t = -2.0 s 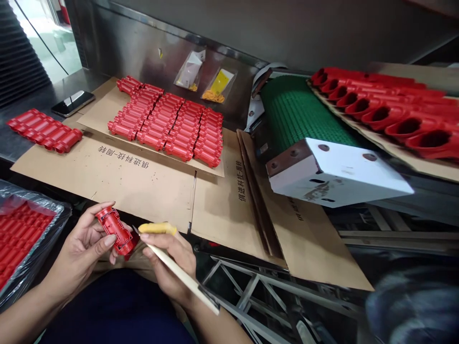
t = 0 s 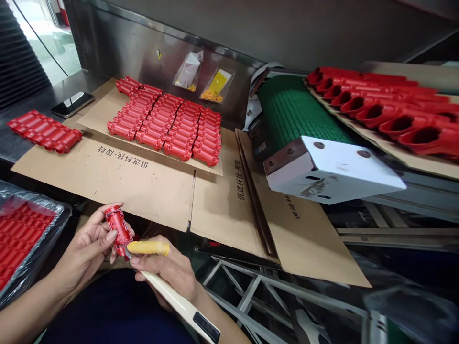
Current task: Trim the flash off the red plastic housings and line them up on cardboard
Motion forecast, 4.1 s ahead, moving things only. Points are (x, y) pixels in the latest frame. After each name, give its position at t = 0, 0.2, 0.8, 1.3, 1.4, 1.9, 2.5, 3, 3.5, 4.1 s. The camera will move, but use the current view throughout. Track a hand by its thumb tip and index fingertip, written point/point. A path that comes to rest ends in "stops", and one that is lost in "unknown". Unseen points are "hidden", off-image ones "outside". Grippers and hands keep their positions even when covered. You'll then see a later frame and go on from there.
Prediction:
cream utility knife: (174, 299) (176, 301) (178, 281) (176, 280) (176, 281) (189, 268) (187, 265) (203, 267) (197, 273) (159, 306)
red plastic housing: (120, 231) (121, 230) (129, 248) (129, 247) (128, 248) (127, 251) (129, 252) (124, 237) (130, 242) (130, 242)
left hand: (119, 226)/(122, 205) (119, 228)/(123, 207) (128, 241)/(125, 225) (127, 243)/(124, 226) (125, 244)/(123, 226) (123, 243)/(125, 222) (127, 244)/(129, 224) (115, 228)/(120, 209) (117, 236)/(122, 220) (121, 235)/(128, 219)
right hand: (135, 276)/(128, 263) (135, 278)/(128, 268) (143, 251)/(138, 239) (142, 249)/(137, 238) (143, 249)/(137, 239) (150, 247)/(145, 241) (149, 244)/(143, 239) (165, 240)/(159, 235) (161, 236)/(153, 233) (144, 253)/(124, 238)

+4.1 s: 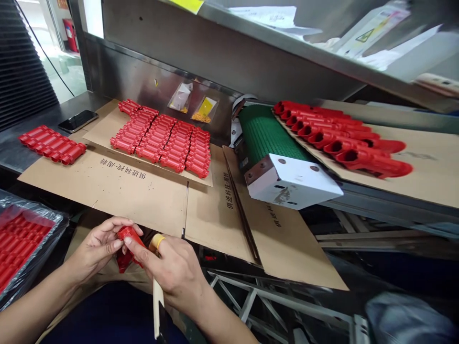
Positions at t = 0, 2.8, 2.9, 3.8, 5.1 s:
cream utility knife: (158, 301) hidden (228, 236) (173, 248) (166, 243)
red plastic housing: (127, 109) (105, 132) (114, 176) (128, 240) (127, 239)
left hand: (123, 238)/(130, 223) (109, 140)/(107, 135) (107, 182)/(107, 171) (113, 229)/(107, 247) (121, 240)/(127, 232)
right hand: (144, 253)/(127, 240) (226, 230)/(225, 231) (187, 222)/(183, 226) (149, 237)/(148, 253) (138, 236)/(139, 254)

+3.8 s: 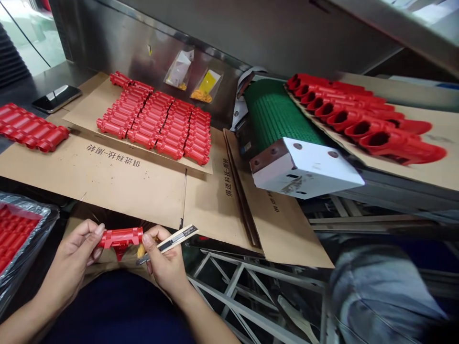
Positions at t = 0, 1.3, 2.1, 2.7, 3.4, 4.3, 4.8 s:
cream utility knife: (171, 243) (164, 238) (159, 283) (160, 282) (156, 301) (159, 280) (159, 287)
red plastic housing: (120, 239) (120, 236) (102, 223) (103, 226) (106, 229) (116, 232) (115, 234)
left hand: (104, 225)/(100, 244) (113, 238)/(120, 227) (105, 213)/(107, 205) (107, 214)/(108, 207) (109, 213)/(110, 208) (119, 234)/(112, 230) (118, 237)/(111, 234)
right hand: (144, 233)/(144, 247) (132, 234)/(134, 250) (123, 267)/(118, 249) (125, 265)/(116, 253) (125, 265)/(113, 255) (131, 250)/(125, 240) (134, 250)/(126, 242)

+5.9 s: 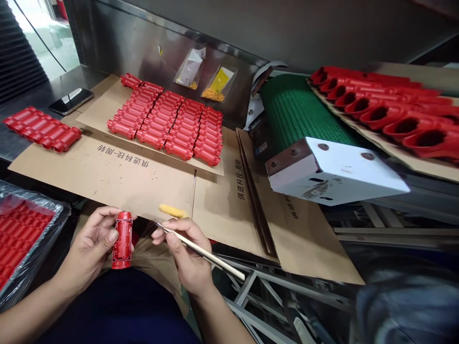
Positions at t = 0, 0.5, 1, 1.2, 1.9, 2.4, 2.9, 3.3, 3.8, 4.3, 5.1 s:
cream utility knife: (201, 251) (168, 291) (156, 296) (203, 245) (170, 287) (165, 293) (206, 243) (180, 241) (180, 289) (180, 285) (182, 303)
red plastic housing: (123, 241) (123, 239) (121, 235) (123, 239) (123, 236) (122, 236) (123, 244) (120, 238) (113, 235) stops
left hand: (120, 226)/(121, 213) (120, 231)/(114, 217) (122, 230)/(116, 220) (118, 231)/(116, 216) (121, 234)/(114, 226) (124, 234)/(116, 227) (120, 231)/(119, 215) (119, 253)/(128, 223) (123, 238)/(119, 226) (123, 240)/(119, 227) (121, 233)/(117, 216)
right hand: (170, 234)/(164, 228) (138, 255)/(131, 238) (132, 253)/(123, 244) (182, 237)/(172, 229) (139, 253)/(132, 241) (134, 254)/(129, 245) (185, 233)/(177, 236) (142, 237)/(143, 244) (140, 259)/(136, 246) (141, 259)/(135, 246) (145, 263)/(133, 254)

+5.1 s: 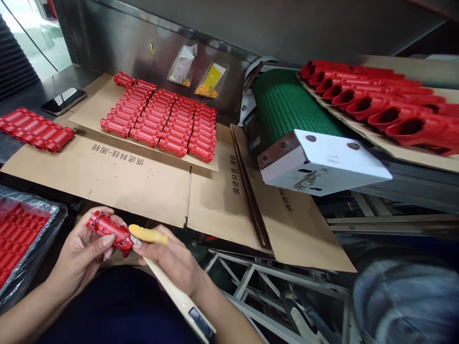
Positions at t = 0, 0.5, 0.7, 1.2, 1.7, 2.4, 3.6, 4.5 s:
cream utility knife: (176, 295) (178, 238) (172, 226) (178, 249) (179, 277) (179, 277) (176, 275) (170, 272)
red plastic housing: (110, 231) (118, 234) (117, 233) (118, 232) (113, 232) (114, 233) (112, 235) (125, 239)
left hand: (116, 230)/(112, 214) (121, 235)/(112, 207) (121, 235)/(113, 208) (116, 228)/(112, 207) (108, 228)/(107, 205) (110, 231)/(106, 207) (112, 231)/(104, 210) (122, 236)/(118, 219)
right hand: (140, 258)/(127, 250) (144, 232)/(141, 227) (148, 221)/(142, 218) (146, 232)/(141, 226) (142, 257)/(135, 249) (141, 259)/(133, 250) (139, 256)/(135, 248) (138, 247)/(132, 234)

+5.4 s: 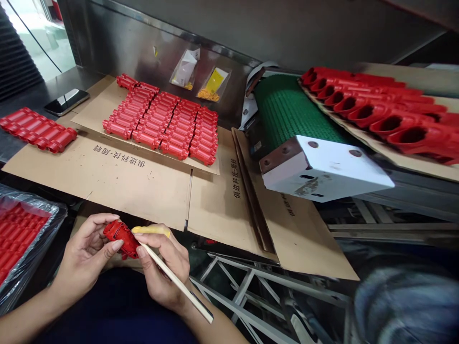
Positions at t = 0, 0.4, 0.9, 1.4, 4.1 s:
cream utility knife: (175, 280) (183, 261) (183, 259) (189, 269) hidden
red plastic housing: (123, 239) (127, 249) (126, 249) (124, 243) hidden
right hand: (141, 249)/(134, 239) (144, 243)/(139, 237) (144, 241)/(138, 237) (146, 248)/(141, 240) (217, 201)/(219, 190)

